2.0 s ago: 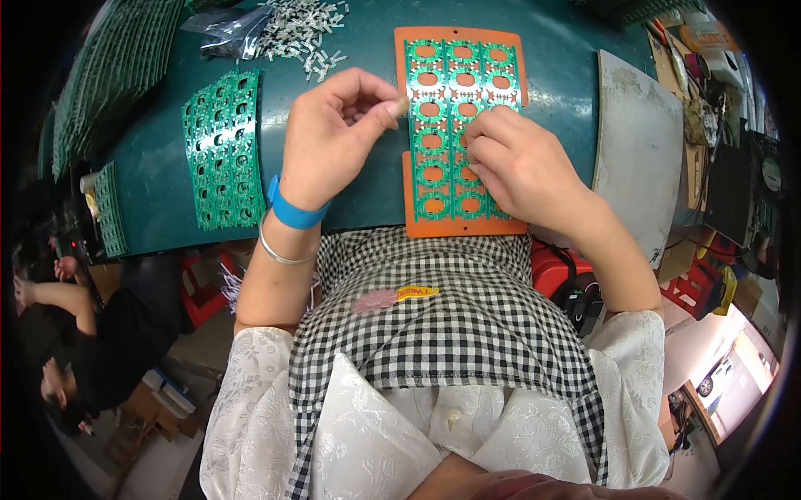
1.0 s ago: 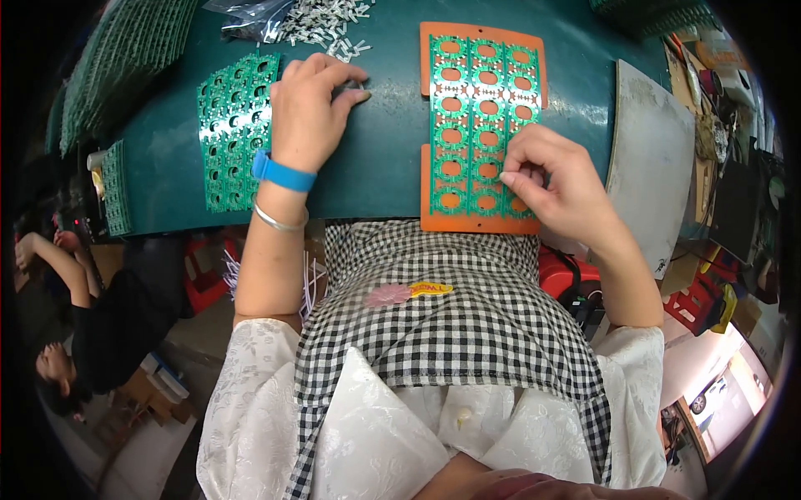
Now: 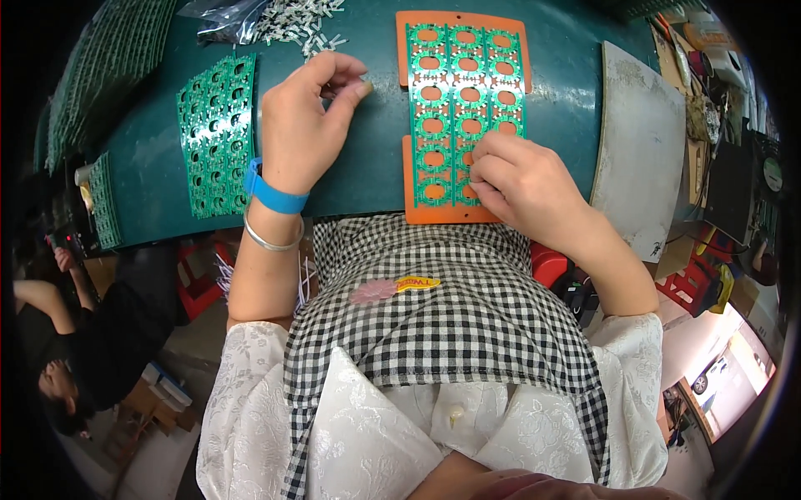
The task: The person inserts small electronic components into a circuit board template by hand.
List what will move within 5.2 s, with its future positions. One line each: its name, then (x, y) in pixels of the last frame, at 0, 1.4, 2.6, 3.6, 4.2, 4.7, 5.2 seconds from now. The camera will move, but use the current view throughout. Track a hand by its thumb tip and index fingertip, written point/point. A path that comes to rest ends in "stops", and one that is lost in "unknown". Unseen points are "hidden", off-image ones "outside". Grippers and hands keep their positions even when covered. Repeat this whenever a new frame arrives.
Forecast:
small electronic component: hidden hidden hidden hidden (392, 57) (458, 102) (522, 70)
left hand: (363, 84)/(359, 71) (361, 51)/(356, 48) (407, 69)/(411, 37) (347, 52)/(335, 48) (381, 56)/(372, 51) (441, 98)/(441, 41) (341, 51)/(331, 44)
right hand: (481, 180)/(486, 175) (514, 33)/(520, 32) (507, 38)/(511, 32) (519, 58)/(526, 54) (519, 57)/(527, 52) (485, 97)/(487, 77) (529, 73)/(537, 71)

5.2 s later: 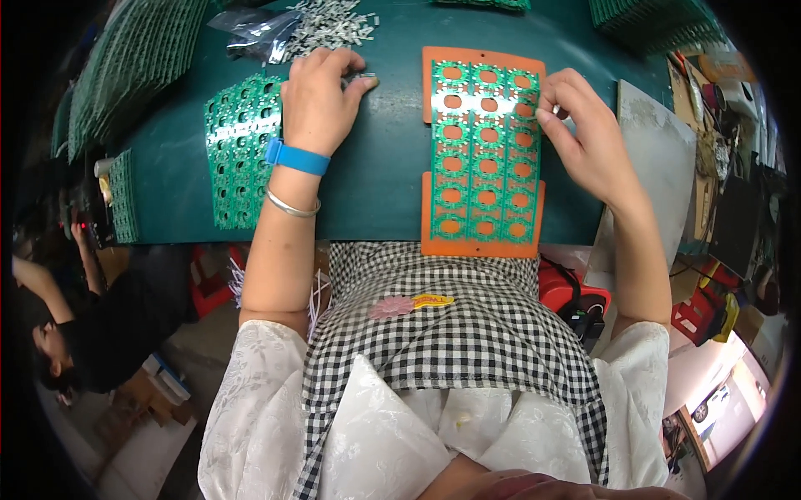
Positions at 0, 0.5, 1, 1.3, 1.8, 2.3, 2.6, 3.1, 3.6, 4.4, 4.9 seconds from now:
small electronic component: hidden hidden (405, 83) (424, 100) (476, 140) (539, 139) (532, 145) hidden hidden hidden hidden
small electronic component: hidden hidden hidden hidden hidden hidden hidden hidden (402, 91) (488, 163) (536, 183)
left hand: (367, 77)/(357, 69) (382, 77)/(384, 68) (395, 86)/(399, 80) (417, 101)/(417, 93) (468, 132)/(474, 115) (363, 84)/(346, 79) (368, 82)/(359, 80) (373, 78)/(375, 69) (395, 96)/(400, 87) (480, 164)/(476, 118) (469, 164)/(469, 129)
right hand: (544, 113)/(552, 111) (542, 123)/(552, 118) (537, 121)/(549, 118) (527, 130)/(531, 114) (494, 153)/(499, 144) (548, 138)/(555, 136) (541, 148)/(549, 142) unknown

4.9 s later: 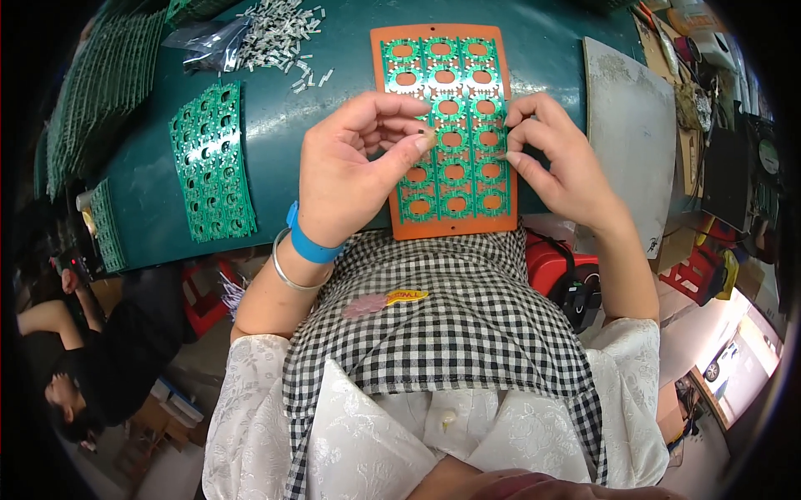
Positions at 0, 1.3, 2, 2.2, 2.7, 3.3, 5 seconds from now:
small electronic component: hidden (448, 153) (457, 168) (467, 190) (503, 173) (498, 185) hidden
left hand: (429, 141)/(424, 106) (437, 158)/(442, 144) (449, 167)/(459, 120) (458, 180)/(468, 128) (337, 67)/(324, 69) (331, 63)/(329, 52) (440, 233)/(448, 222)
right hand: (516, 150)/(525, 147) (507, 154)/(509, 143) (478, 171)/(481, 153) (479, 185)/(481, 174) (514, 176)/(523, 170) (507, 185)/(516, 179) (508, 176)/(514, 169)

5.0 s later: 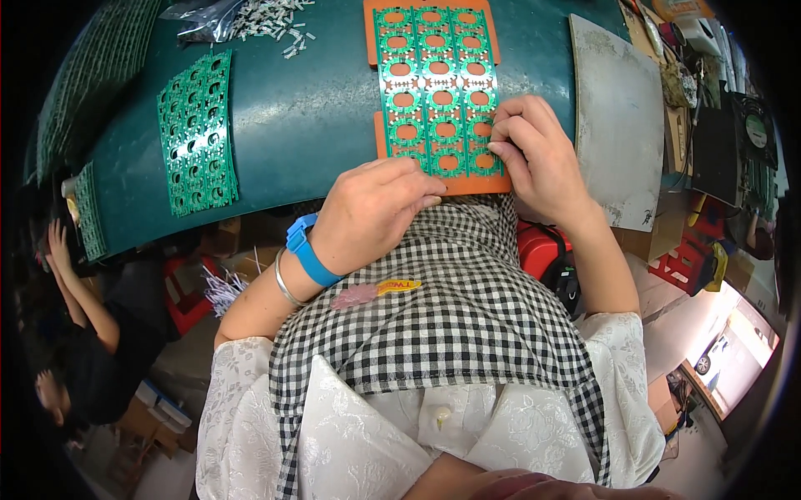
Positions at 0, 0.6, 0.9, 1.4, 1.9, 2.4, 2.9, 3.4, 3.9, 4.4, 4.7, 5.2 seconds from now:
orange template with green circuit board: (441, 90) (441, 90) (443, 78) (476, 94) (489, 71) (437, 79) (446, 70) stops
small electronic component: hidden hidden hidden hidden hidden (380, 91) (408, 72) outside (414, 10) (412, 8) hidden hidden
small electronic component: hidden hidden hidden hidden hidden hidden hidden hidden hidden hidden (331, 30) (371, 24)
left hand: (430, 200)/(438, 187) (446, 204)/(455, 194) (466, 224)/(474, 216) (438, 200)/(445, 195) (402, 81)/(402, 76) (377, 98)/(385, 85) (392, 83)/(390, 38) (310, 35)/(292, 39) (318, 44)/(303, 41) (326, 44)/(320, 42) (326, 38)/(319, 30) (367, 29)/outside
right hand: (499, 143)/(505, 135) (499, 138)/(498, 126) (490, 1)/outside (557, 18)/(552, 37) (527, 165)/(519, 142) (479, 200)/(465, 192) (423, 73)/(429, 62) outside (422, 10)/(425, 4) (421, 8)/(426, 3) (412, 13)/(416, 6) (387, 19)/(388, 12)

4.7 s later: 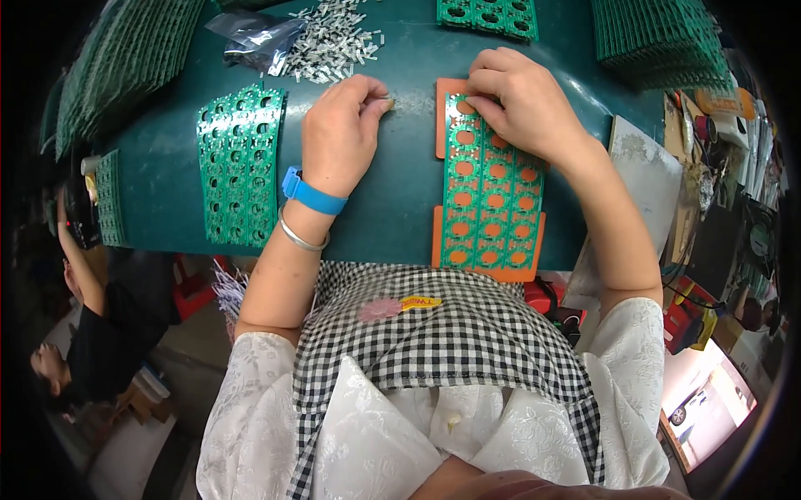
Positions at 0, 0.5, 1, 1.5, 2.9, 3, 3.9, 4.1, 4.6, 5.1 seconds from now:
small electronic component: (392, 97) (436, 130) (476, 122) hidden hidden hidden hidden hidden hidden hidden
small electronic component: hidden hidden hidden hidden hidden hidden (393, 119) (412, 133) (473, 165) (474, 178)
left hand: (385, 105)/(380, 95) (431, 132)/(426, 95) (391, 158)/(395, 147) (388, 148)/(398, 141) (375, 112)/(365, 106) (378, 112)/(367, 109) (385, 121)/(373, 118) (402, 136)/(401, 117) (415, 160)/(416, 136) (361, 112)/(349, 109)
right hand: (473, 99)/(478, 91) (452, 129)/(455, 122) (488, 126)/(491, 117) (478, 125)/(477, 116) (494, 140)/(500, 138) (488, 148)/(497, 145) (484, 151)/(490, 146) (474, 157)/(477, 144) (487, 165)/(493, 162) (488, 176)/(491, 174)

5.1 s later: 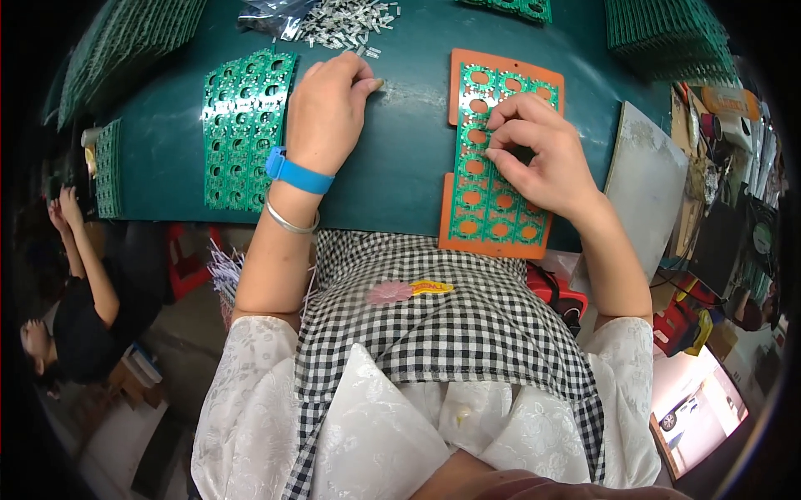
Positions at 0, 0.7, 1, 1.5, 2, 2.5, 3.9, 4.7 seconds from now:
small electronic component: hidden (400, 87) (417, 92) (461, 128) (490, 182) (483, 184) hidden hidden
left hand: (374, 81)/(362, 76) (392, 86)/(397, 88) (418, 93)/(431, 92) (445, 116)/(456, 111) (410, 118)/(414, 91) (416, 120)/(428, 98) (338, 101)/(330, 99) (336, 95)/(324, 95)
right hand: (500, 150)/(504, 146) (488, 159)/(493, 153) (491, 154)/(498, 141) (478, 136)/(484, 123) (504, 179)/(508, 179) (495, 182)/(502, 183) (497, 202)/(505, 199) (487, 212)/(490, 206)

